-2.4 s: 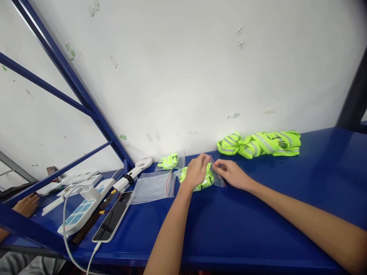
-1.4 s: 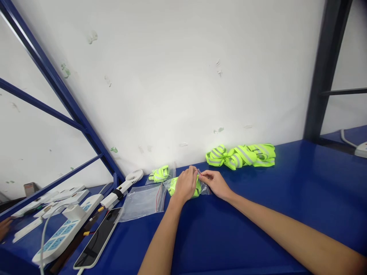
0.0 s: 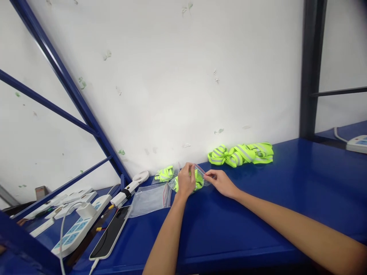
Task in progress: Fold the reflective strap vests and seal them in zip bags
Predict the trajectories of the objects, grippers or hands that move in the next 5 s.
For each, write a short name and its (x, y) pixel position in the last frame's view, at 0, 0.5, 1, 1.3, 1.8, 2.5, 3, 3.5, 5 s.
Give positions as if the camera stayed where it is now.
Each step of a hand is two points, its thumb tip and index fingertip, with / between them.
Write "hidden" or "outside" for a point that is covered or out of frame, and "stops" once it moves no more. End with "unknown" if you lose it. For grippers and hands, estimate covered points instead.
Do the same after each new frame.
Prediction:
zip bag with folded neon vest: (192, 180) (192, 181) (192, 182) (192, 182) (194, 182) (197, 183) (196, 185) (189, 170) (182, 172)
neon reflective strap vest: (218, 155) (218, 155) (218, 155) (218, 155) (218, 155) (218, 155) (218, 155) (218, 155) (209, 181)
left hand: (193, 166)/(195, 168) (194, 168)/(196, 169) (189, 165)/(192, 168) (190, 166)/(193, 168) (192, 167)/(195, 168) (199, 170)/(202, 171) (202, 171)/(203, 173) (190, 177)/(192, 171) (197, 177)/(198, 170)
right hand: (204, 176)/(203, 179) (204, 177)/(204, 180) (203, 176)/(201, 179) (203, 174)/(211, 182) (205, 174)/(207, 180) (205, 174)/(210, 180) (205, 175)/(202, 176) (197, 161)/(196, 158) (215, 188)/(205, 171)

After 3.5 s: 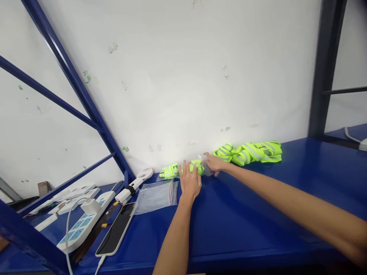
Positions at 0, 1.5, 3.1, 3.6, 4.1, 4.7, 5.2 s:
zip bag with folded neon vest: (196, 167) (189, 169) stops
neon reflective strap vest: (224, 153) (217, 179) (212, 189) (219, 190) (222, 199) (224, 195) (222, 195)
left hand: (197, 174)/(199, 168) (205, 174)/(205, 168) (193, 168)/(207, 171) (208, 172)/(203, 166) (199, 168)/(204, 171) (211, 174)/(208, 170) (208, 169)/(209, 167)
right hand: (204, 158)/(203, 155) (224, 186)/(212, 168) (219, 168)/(215, 164) (221, 161)/(215, 163) (216, 173)/(210, 168) (220, 161)/(217, 164) (216, 172)/(212, 163)

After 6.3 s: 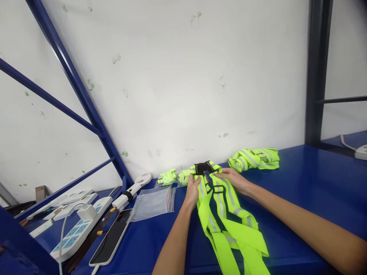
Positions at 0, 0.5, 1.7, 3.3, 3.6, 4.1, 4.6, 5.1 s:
neon reflective strap vest: (220, 205) (219, 209) (214, 197) (215, 197) (214, 192) (212, 199) (211, 195) (210, 190)
left hand: (199, 177)/(194, 170) (200, 178)/(197, 176) (199, 181)/(198, 172) (200, 175)/(200, 169) (199, 172)/(209, 172) (201, 174)/(215, 180) (205, 184)/(200, 172) (202, 177)/(200, 173)
right hand: (215, 175)/(212, 175) (215, 182)/(206, 172) (212, 185)/(207, 176) (215, 182)/(207, 170) (216, 178)/(209, 170) (219, 181)/(209, 180) (213, 181)/(207, 174) (209, 178)/(208, 172)

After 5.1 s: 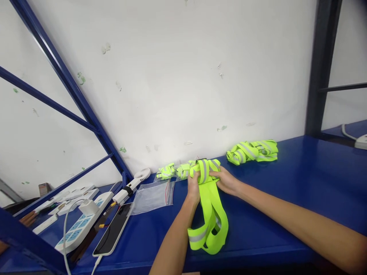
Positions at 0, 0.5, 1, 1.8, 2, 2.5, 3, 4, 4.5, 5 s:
neon reflective strap vest: (208, 183) (209, 182) (208, 182) (205, 185) (205, 181) (208, 176) (207, 177) (206, 178) (206, 173) (209, 164)
left hand: (200, 171)/(198, 166) (205, 171)/(202, 166) (198, 167)/(205, 165) (194, 170)/(204, 167) (202, 174)/(204, 170) (207, 177)/(199, 166) (205, 173)/(207, 168) (203, 171)/(203, 169) (204, 171)/(205, 166) (209, 176)/(202, 169)
right hand: (207, 172)/(205, 165) (209, 166)/(209, 160) (210, 174)/(207, 167) (210, 186)/(205, 174) (209, 177)/(209, 154) (213, 168)/(208, 166) (212, 177)/(205, 166) (210, 179)/(207, 163) (210, 178)/(209, 165) (215, 172)/(214, 157)

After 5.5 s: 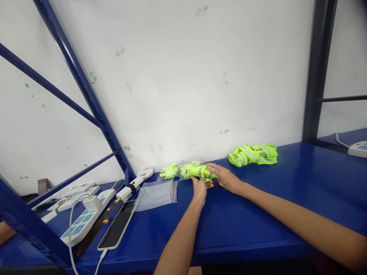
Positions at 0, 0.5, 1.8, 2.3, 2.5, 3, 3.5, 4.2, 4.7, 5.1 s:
neon reflective strap vest: (204, 172) (202, 174) (214, 171) (206, 177) (204, 180) (218, 167) (212, 175) (209, 173) (204, 174) (192, 177)
clear zip bag: (157, 195) (157, 195) (157, 194) (166, 184) (173, 177) (193, 168) (188, 173) (186, 173) (188, 173) (192, 176)
right hand: (220, 178)/(204, 170) (214, 181)/(199, 175) (219, 168)/(218, 162) (210, 175)/(209, 169) (208, 178)/(207, 170) (218, 165)/(220, 161) (212, 176)/(212, 166) (209, 178)/(212, 165) (209, 176)/(207, 168) (212, 186)/(203, 179)

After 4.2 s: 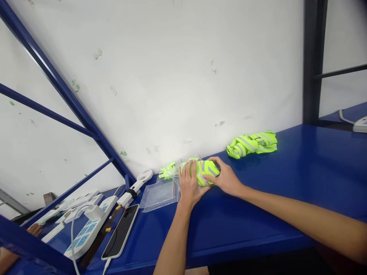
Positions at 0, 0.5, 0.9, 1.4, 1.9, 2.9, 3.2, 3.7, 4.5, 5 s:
neon reflective strap vest: (204, 172) (200, 173) (187, 177) (190, 182) (188, 187) (188, 188) (189, 188) (189, 188) (191, 189) (193, 188)
clear zip bag: (181, 174) (183, 174) (187, 177) (192, 182) (191, 186) (191, 187) (192, 187) (191, 187) (194, 188) (197, 188)
left hand: (211, 183)/(196, 161) (204, 180)/(196, 162) (205, 181)/(204, 166) (213, 192)/(211, 171) (198, 175)/(199, 171) (199, 170)/(200, 169) (199, 170)/(201, 169) (198, 171)/(201, 171) (205, 174)/(206, 176) (207, 175)/(209, 178)
right hand: (205, 176)/(207, 163) (204, 174)/(202, 166) (207, 186)/(198, 179) (207, 183)/(201, 182) (205, 180)/(206, 173) (207, 180)/(207, 182) (207, 180)/(207, 182) (206, 180)/(207, 182) (207, 179)/(208, 183) (208, 179)/(210, 183)

